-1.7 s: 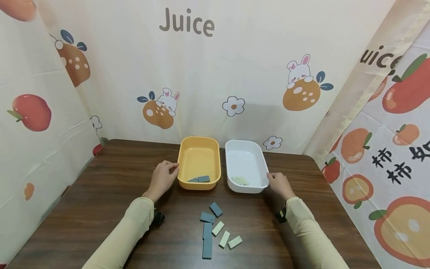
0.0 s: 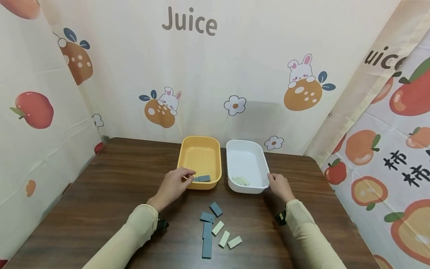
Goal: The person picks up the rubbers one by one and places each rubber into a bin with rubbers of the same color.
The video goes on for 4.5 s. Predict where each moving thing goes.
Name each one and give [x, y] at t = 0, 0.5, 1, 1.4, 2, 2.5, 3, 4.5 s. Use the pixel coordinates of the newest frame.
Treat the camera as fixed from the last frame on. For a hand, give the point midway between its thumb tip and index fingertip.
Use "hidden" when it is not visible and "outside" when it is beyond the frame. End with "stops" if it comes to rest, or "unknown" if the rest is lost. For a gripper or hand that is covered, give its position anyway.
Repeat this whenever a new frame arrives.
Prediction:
left hand: [194, 177] [203, 188] [207, 199] [210, 211] [213, 225] [213, 227] [211, 221] [207, 219]

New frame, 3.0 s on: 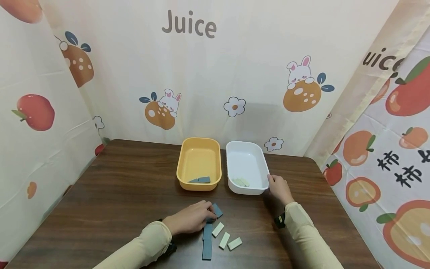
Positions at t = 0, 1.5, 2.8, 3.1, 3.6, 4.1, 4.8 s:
gray-blue rubber: [209, 220] [206, 216] [201, 198] [199, 196] [197, 187] [195, 178] [194, 173]
left hand: [211, 222] [207, 220] [207, 203] [205, 199] [203, 190] [199, 180] [197, 175]

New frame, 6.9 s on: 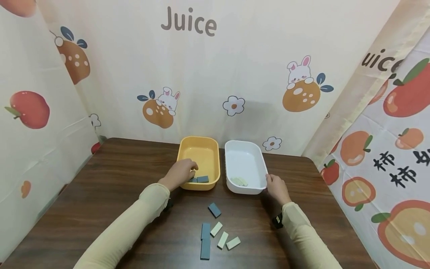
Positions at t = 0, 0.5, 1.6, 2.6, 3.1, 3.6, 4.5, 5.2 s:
left hand: [195, 172] [191, 171] [177, 167] stops
right hand: [268, 180] [268, 180] [268, 180] [268, 180] [272, 178] [266, 179] [245, 202] [234, 222]

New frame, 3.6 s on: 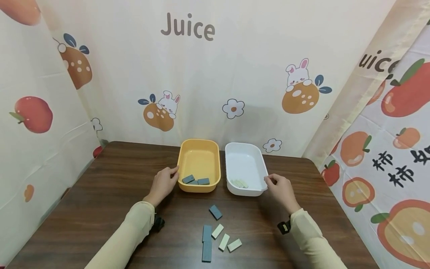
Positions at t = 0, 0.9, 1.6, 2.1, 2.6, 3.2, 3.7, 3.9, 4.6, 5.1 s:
pale green rubber: [234, 245] [234, 245] [234, 245] [234, 245] [234, 244] [234, 242] [235, 240] [235, 238] [237, 224] [239, 213]
right hand: [266, 180] [246, 203] [235, 223] [232, 240] [234, 247] [234, 247] [236, 245] [236, 241] [238, 228] [240, 217]

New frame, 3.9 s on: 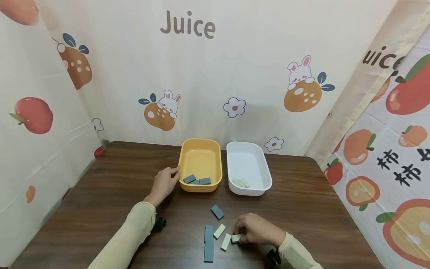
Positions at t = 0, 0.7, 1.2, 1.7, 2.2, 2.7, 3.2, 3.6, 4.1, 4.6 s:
pale green rubber: [237, 238] [239, 225] [241, 213] [242, 199] [247, 188] [251, 180] [251, 179] [250, 179] [249, 181] [247, 182]
right hand: [239, 242] [241, 229] [242, 217] [244, 203] [249, 191] [253, 183] stops

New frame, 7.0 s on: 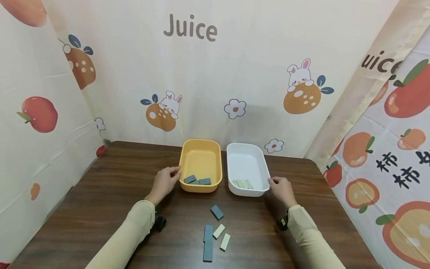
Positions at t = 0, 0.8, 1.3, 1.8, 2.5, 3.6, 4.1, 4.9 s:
left hand: [179, 171] [182, 173] [191, 179] [200, 192] [208, 220] [210, 248] [207, 250] [205, 249]

